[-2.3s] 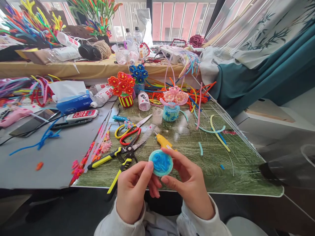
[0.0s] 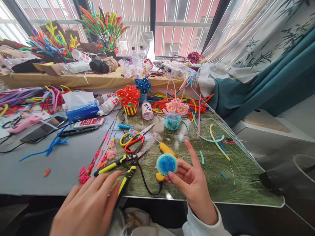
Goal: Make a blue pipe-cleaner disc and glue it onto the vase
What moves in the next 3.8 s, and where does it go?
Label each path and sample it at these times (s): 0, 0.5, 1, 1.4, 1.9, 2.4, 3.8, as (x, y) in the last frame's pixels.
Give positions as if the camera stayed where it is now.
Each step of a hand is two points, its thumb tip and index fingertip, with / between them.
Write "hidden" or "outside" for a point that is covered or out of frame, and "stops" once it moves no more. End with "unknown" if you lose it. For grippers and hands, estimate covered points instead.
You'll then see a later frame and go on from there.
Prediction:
blue pipe-cleaner disc: (167, 165) (166, 168) (160, 172) (159, 172) (159, 172) (163, 165) (149, 164)
left hand: (120, 190)/(121, 181) (115, 189)/(104, 208) (147, 166)/(149, 167) stops
right hand: (171, 172)/(187, 143) (169, 176)/(186, 145) (163, 181)/(178, 146) (162, 182)/(176, 148) (162, 181)/(173, 150) (168, 172)/(180, 146) (176, 208)/(168, 193)

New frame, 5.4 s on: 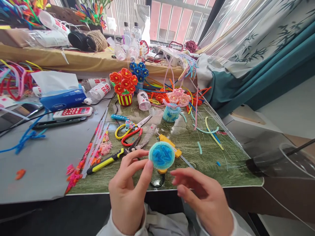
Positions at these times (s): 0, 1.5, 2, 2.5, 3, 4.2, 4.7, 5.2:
blue pipe-cleaner disc: (161, 155) (161, 154) (167, 158) (166, 131) (172, 129) (173, 130) (177, 130) (174, 135)
left hand: (150, 164)/(154, 165) (151, 161)/(153, 165) (156, 162)/(159, 167) (146, 154)/(146, 147) (176, 131)/(167, 119) (154, 121)/(154, 128) unknown

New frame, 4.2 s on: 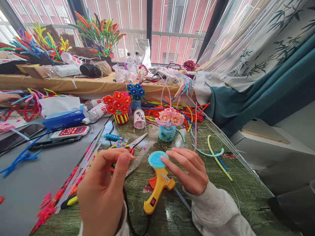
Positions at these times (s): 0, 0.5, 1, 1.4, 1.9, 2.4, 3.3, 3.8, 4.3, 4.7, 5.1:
blue pipe-cleaner disc: (158, 159) (162, 160) (159, 166) (160, 166) (161, 168) (160, 169) (162, 169) (163, 171) (163, 175) (161, 178) (158, 181)
right hand: (174, 165)/(164, 160) (181, 173)/(169, 166) (173, 183)/(165, 176) (177, 187)/(165, 179) (177, 186)/(165, 178) (175, 187)/(164, 180) (179, 187)/(167, 182) (176, 188)/(167, 186) (170, 185)/(168, 194) (173, 194)/(166, 192) (172, 197)/(165, 196)

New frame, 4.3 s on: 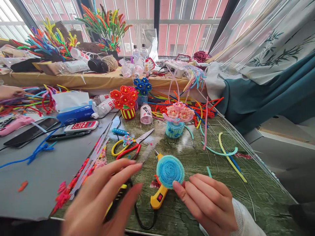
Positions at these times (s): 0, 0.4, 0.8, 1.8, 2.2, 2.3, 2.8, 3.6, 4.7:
blue pipe-cleaner disc: (170, 172) (168, 176) (166, 178) (170, 161) (169, 152) (169, 151) (167, 152) (163, 165) (163, 168)
right hand: (178, 183)/(176, 192) (182, 192)/(174, 190) (181, 196)/(173, 193) (182, 164)/(179, 163) (175, 151)/(177, 153) (177, 150)/(177, 152) (175, 156)/(174, 156) (170, 169)/(173, 171) (170, 172)/(175, 173)

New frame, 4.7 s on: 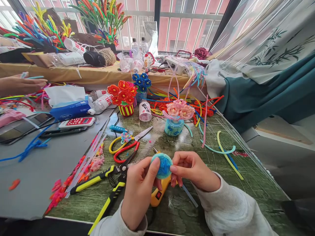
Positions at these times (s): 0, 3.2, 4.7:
blue pipe-cleaner disc: (162, 166) (170, 143) (148, 121)
left hand: (163, 160)/(161, 177) (154, 167)/(150, 154) (141, 123)/(145, 128)
right hand: (169, 170)/(174, 171) (177, 146)/(178, 148) (171, 123)/(178, 118)

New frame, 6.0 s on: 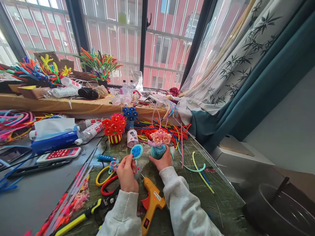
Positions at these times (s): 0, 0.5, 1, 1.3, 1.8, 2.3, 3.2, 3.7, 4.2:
blue pipe-cleaner disc: (137, 151) (137, 152) (140, 150) (148, 151) (157, 157) (157, 159) (153, 158) (152, 156) (151, 155)
teal vase with pink flowers: (159, 146) (159, 143) (162, 140) (163, 142) (162, 147) (161, 147) (161, 147) (161, 146) (163, 145)
left hand: (130, 152)/(133, 159) (131, 153)/(133, 160) (136, 151)/(136, 157) (144, 153)/(145, 156) (152, 158)/(152, 160) (150, 161)/(154, 152) (160, 164)/(150, 151) (158, 163)/(149, 148) (155, 161)/(147, 148)
right hand: (156, 150)/(163, 144) (159, 148)/(163, 145) (160, 145)/(160, 140) (167, 148)/(161, 145) (170, 152)/(157, 148) (169, 153)/(155, 149) (166, 150)/(154, 149) (167, 154)/(158, 147) (168, 152)/(162, 143)

